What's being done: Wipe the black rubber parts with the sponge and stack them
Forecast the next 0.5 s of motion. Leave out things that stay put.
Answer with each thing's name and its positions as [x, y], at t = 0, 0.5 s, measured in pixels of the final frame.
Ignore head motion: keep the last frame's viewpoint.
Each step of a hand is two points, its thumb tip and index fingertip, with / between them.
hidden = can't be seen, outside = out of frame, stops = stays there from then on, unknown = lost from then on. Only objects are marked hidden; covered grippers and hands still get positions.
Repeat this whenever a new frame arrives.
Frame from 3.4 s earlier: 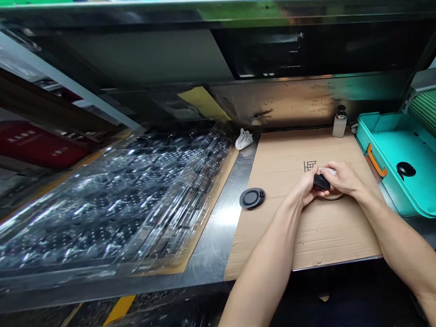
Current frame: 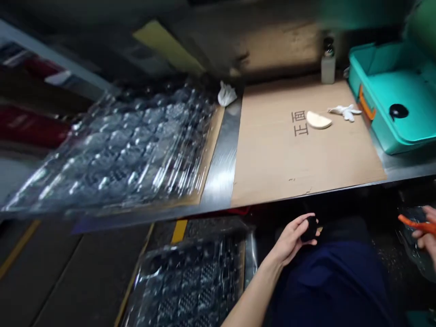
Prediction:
orange air blow gun: [417, 224] [343, 263]
left hand: [308, 221]/[314, 216] [301, 216]/[307, 221]
right hand: [407, 240]/[405, 220] [343, 269]/[337, 261]

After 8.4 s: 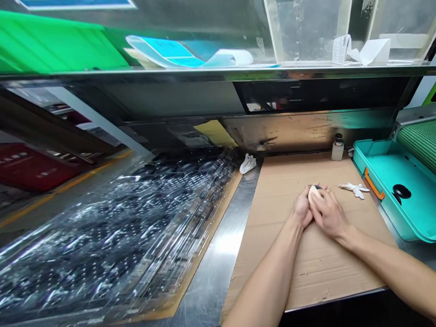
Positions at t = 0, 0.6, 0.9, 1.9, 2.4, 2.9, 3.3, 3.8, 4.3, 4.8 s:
black round rubber part: [317, 189] [313, 192] [312, 193] [313, 199] [310, 197] [312, 197] [313, 198] [313, 192] [313, 193] [317, 193]
cream half-round sponge: [314, 194] [334, 182] [322, 197] [316, 192] [311, 194] [308, 197] [330, 183] [333, 189] [325, 201] [319, 207]
right hand: [316, 196]/[312, 186] [329, 187]/[334, 173] [323, 195]/[319, 187] [321, 189]/[319, 185] [317, 190]/[318, 188] [316, 193]/[318, 190] [331, 188]/[330, 187] [336, 185]/[336, 184] [322, 196]/[321, 196] [321, 200]/[316, 199]

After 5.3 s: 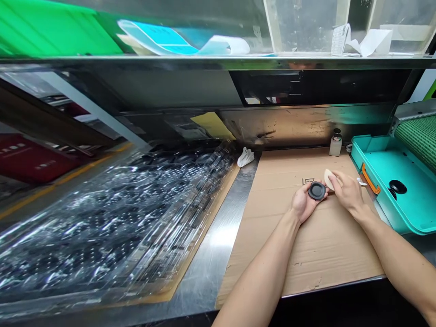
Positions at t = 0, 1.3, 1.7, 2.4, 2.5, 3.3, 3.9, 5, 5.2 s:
black round rubber part: [316, 191] [318, 192] [308, 187] [310, 183] [311, 184] [303, 184] [316, 190] [314, 188] [309, 187]
cream half-round sponge: [329, 179] [332, 177] [328, 187] [326, 193] stops
small white cloth: [362, 183] [362, 183] [362, 183] [362, 183] [362, 183] [346, 179] [320, 184] [321, 198] [327, 198]
left hand: [312, 183]/[320, 182] [312, 182]/[322, 182] [302, 182]/[312, 177] [322, 189]/[302, 167] [321, 186]/[302, 167] [296, 175]/[302, 173] [310, 180]/[319, 176] [307, 179]/[315, 178] [301, 179]/[312, 176]
right hand: [329, 180]/[326, 176] [330, 177]/[331, 175] [328, 183]/[328, 181] [325, 188]/[325, 185] [325, 187]/[325, 185] [345, 181]/[345, 180] [321, 187]/[317, 183] [318, 198]/[322, 206] [318, 194]/[321, 201]

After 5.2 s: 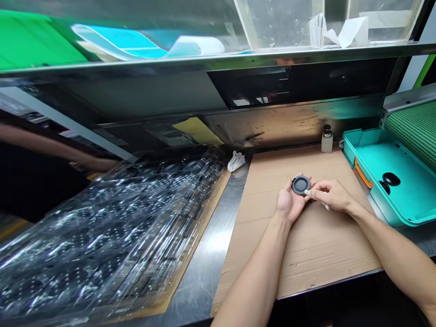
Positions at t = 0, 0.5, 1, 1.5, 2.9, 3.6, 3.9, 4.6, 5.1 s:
black round rubber part: [300, 185] [301, 183] [303, 181] [299, 183] [305, 194] [307, 191] stops
small white cloth: [315, 196] [320, 181] [319, 177] [323, 178] [317, 187] [335, 127] [332, 136] [323, 161] [315, 183]
left hand: [292, 178]/[302, 175] [311, 187]/[294, 167] [316, 189]/[296, 166] [290, 179]/[304, 179] [294, 180]/[312, 186] [296, 174]/[312, 184] [298, 175]/[312, 184] [295, 173]/[313, 183] [296, 178]/[311, 184]
right hand: [307, 193]/[312, 200] [315, 178]/[315, 180] [316, 177]/[317, 178] [320, 179]/[318, 181] [315, 186]/[313, 187] [334, 127]/[334, 129] [335, 131]/[333, 132] [332, 124]/[332, 125] [312, 180]/[311, 183]

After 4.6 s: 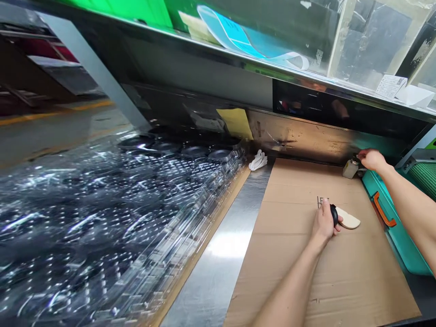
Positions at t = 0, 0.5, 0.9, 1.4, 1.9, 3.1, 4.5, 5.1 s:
black round rubber part: [334, 215] [329, 213] [333, 218] [336, 221] [338, 220] [338, 220] [330, 208] [303, 187]
small white cloth: [349, 188] [341, 209] [338, 212] [341, 216] [343, 214] [343, 213] [356, 206] [354, 204]
left hand: [327, 195]/[338, 208] [323, 199]/[335, 209] [330, 203]/[337, 222] [334, 208]/[339, 228] [334, 209]/[339, 230] [335, 208]/[339, 227] [336, 216]/[330, 198] [307, 185]/[300, 187]
right hand: [360, 156]/[358, 156] [343, 206]/[339, 208] [336, 212]/[333, 212] [339, 214]/[335, 219] [339, 214]/[336, 219] [340, 214]/[336, 219] [353, 202]/[350, 202] [351, 201]/[347, 201]

